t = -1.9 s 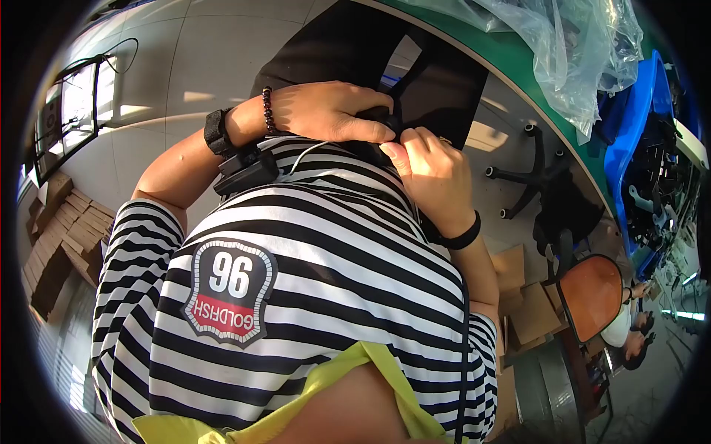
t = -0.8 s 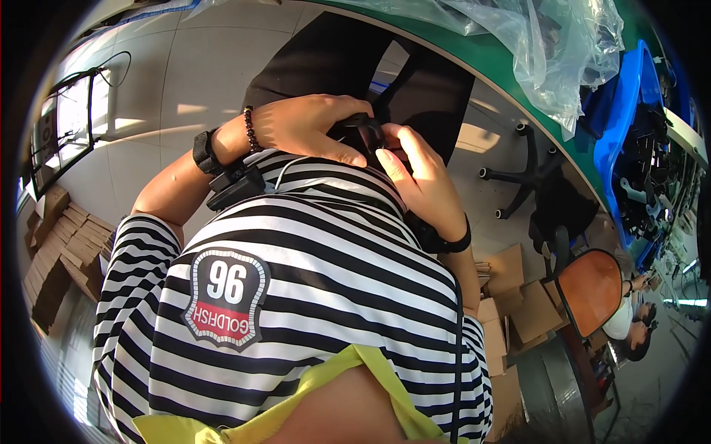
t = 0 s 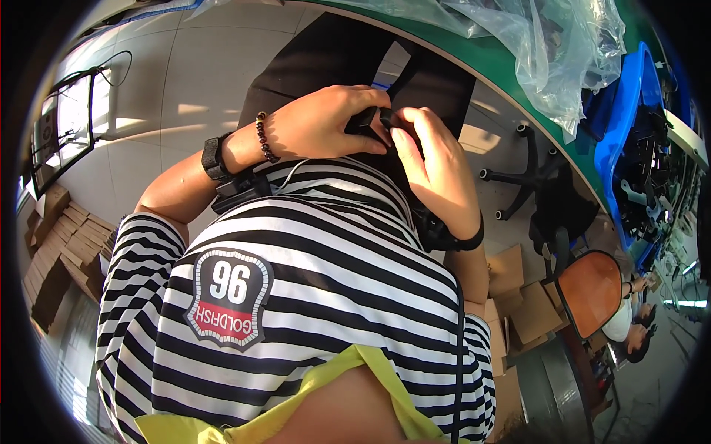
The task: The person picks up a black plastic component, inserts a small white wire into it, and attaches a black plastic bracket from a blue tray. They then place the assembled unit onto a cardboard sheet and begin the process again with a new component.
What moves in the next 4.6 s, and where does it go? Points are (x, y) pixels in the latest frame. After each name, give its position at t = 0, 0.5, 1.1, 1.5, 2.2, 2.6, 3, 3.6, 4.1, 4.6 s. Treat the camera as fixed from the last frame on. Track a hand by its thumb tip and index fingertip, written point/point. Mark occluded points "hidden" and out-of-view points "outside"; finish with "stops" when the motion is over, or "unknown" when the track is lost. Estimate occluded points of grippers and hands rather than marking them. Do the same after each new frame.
black plastic component with white wire: (371, 122) (376, 123) (376, 120) (377, 121) (378, 119) (382, 123) stops
right hand: (393, 133)/(401, 116) (400, 130)/(408, 115) (405, 131)/(410, 116) (398, 133)/(410, 114) (406, 130)/(413, 110) (406, 139)/(415, 117) (403, 140)/(417, 117) (405, 144)/(416, 122) (404, 146)/(416, 125) (406, 142)/(420, 120)

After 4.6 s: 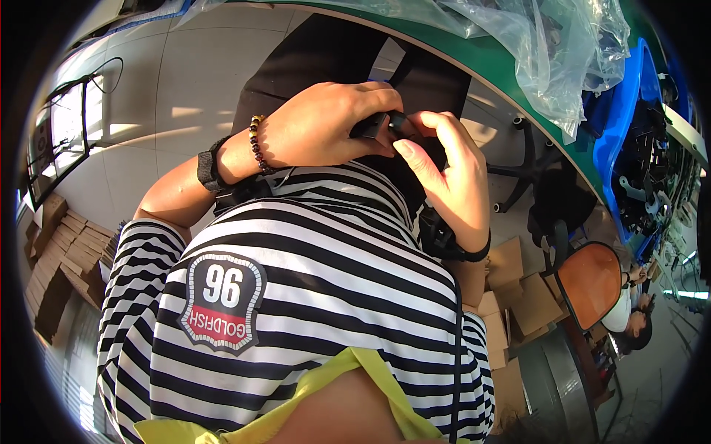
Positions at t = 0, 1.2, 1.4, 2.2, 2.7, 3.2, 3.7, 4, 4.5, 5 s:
black plastic component with white wire: (382, 127) (389, 130) (389, 129) (387, 131) (386, 131) (386, 130) (396, 126) (489, 148) hidden hidden
left hand: (377, 150)/(394, 114) (380, 153)/(398, 117) (380, 152)/(398, 117) (374, 154)/(400, 119) (376, 158)/(403, 123) (375, 148)/(403, 117) (388, 161)/(409, 113) (354, 190)/(398, 143) (364, 78)/(377, 85) (376, 78)/(391, 90)
right hand: (403, 142)/(416, 119) (405, 152)/(422, 129) (401, 149)/(421, 124) (401, 155)/(420, 125) (404, 158)/(423, 131) (402, 150)/(425, 127) (413, 150)/(434, 126) (500, 193)/(540, 123) unknown

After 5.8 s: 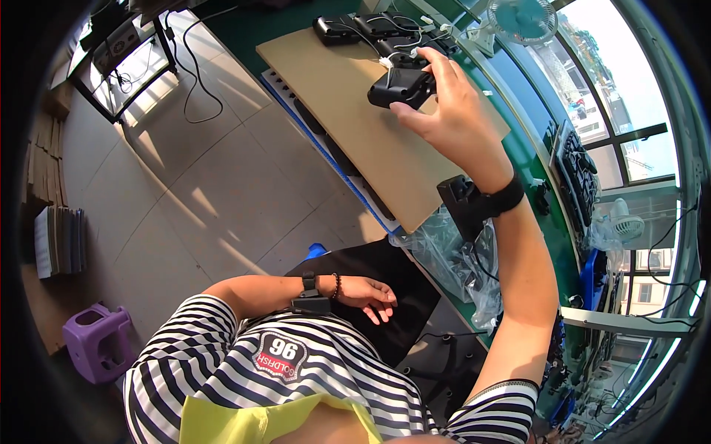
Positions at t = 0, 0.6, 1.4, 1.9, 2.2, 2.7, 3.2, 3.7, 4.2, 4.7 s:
black plastic component with white wire: (401, 88) (420, 339) (387, 324) (387, 320) (396, 317) (411, 313) (406, 306) (397, 313) (391, 312) (396, 307)
black plastic bracket: hidden hidden hidden (573, 348) (544, 362) (410, 339) (405, 328) (392, 335) (387, 335) hidden
left hand: (393, 297)/(396, 307) (395, 346)/(430, 318) (394, 321)/(389, 321) (392, 316)/(391, 313) (401, 318)/(402, 309) (412, 327)/(416, 301) (409, 319)/(411, 299) (401, 326)/(403, 312) (395, 326)/(397, 311) (401, 329)/(402, 306)
right hand: (397, 102)/(425, 51) (421, 365)/(433, 318) (539, 338)/(544, 338) (581, 346)/(576, 343) (557, 367)/(543, 360) (430, 342)/(415, 338) (395, 336)/(395, 329) (524, 336)/(522, 331) (510, 262)/(517, 259) (512, 338)/(527, 324)

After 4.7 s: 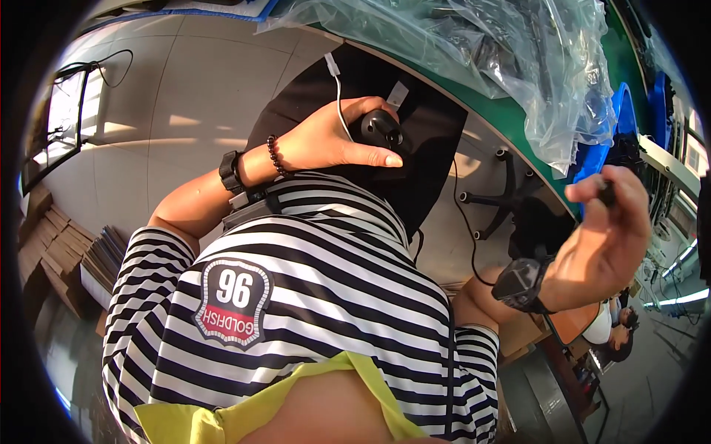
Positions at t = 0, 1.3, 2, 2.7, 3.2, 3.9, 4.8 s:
black plastic component with white wire: (380, 132) (381, 147) (377, 145) (379, 149) (377, 146) stops
small black thumb screw: (607, 193) hidden (400, 156) hidden hidden (402, 149) (401, 152)
left hand: (394, 166)/(394, 128) (394, 182)/(400, 139) (385, 176)/(394, 136) stops
right hand: (588, 188)/(616, 163) (390, 153)/(410, 154) (387, 163)/(407, 151) (388, 157)/(407, 138) (387, 150)/(402, 131) (397, 155)/(416, 151) (393, 150)/(408, 154)

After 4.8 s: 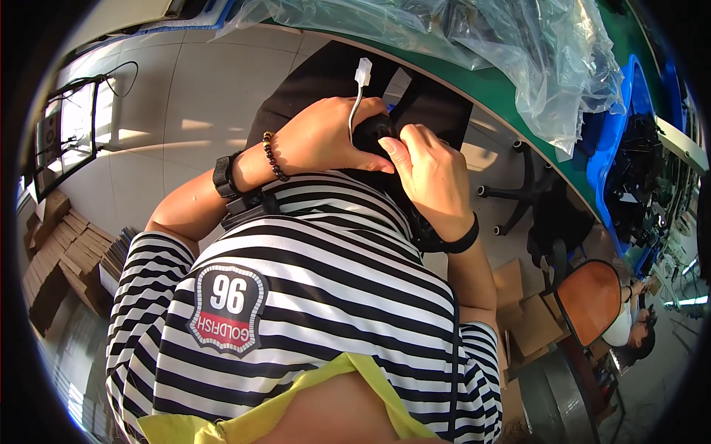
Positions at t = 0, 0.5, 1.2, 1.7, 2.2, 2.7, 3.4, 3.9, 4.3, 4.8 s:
black plastic component with white wire: (374, 133) (375, 133) (374, 135) (377, 136) (375, 139) (377, 138) (376, 129) (379, 139) (380, 141) (381, 151)
left hand: (381, 169)/(380, 119) (380, 169)/(380, 121) (382, 174)/(378, 123) (383, 171)/(380, 114) (378, 171)/(377, 117) (383, 177)/(381, 118) (380, 158)/(384, 114) (381, 169)/(384, 126) (382, 171)/(388, 128) (382, 184)/(392, 141)
right hand: (387, 141)/(405, 145) (387, 142)/(405, 147) (384, 148)/(403, 145) (388, 147)/(405, 148) (385, 150)/(401, 148) (388, 148)/(406, 157) (382, 134)/(398, 128) (386, 145)/(398, 140) (387, 149)/(401, 140) (387, 162)/(407, 156)

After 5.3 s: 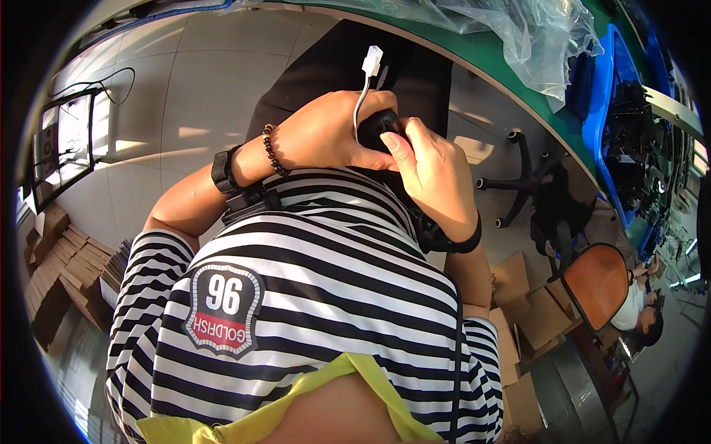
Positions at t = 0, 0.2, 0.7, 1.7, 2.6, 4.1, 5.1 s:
black plastic component with white wire: (379, 131) (377, 135) (377, 132) (378, 124) (375, 125) (380, 104) (376, 109)
left hand: (382, 163)/(387, 121) (381, 168)/(387, 128) (386, 170)/(389, 123) (387, 158)/(392, 108) (383, 156)/(386, 109) (372, 103)/(398, 92) (363, 109)/(382, 105)
right hand: (381, 141)/(402, 136) (382, 147)/(402, 141) (383, 136)/(402, 139) (390, 131)/(398, 126) (383, 128)/(393, 126) (454, 153)/(464, 125) (628, 45)/(627, 31)

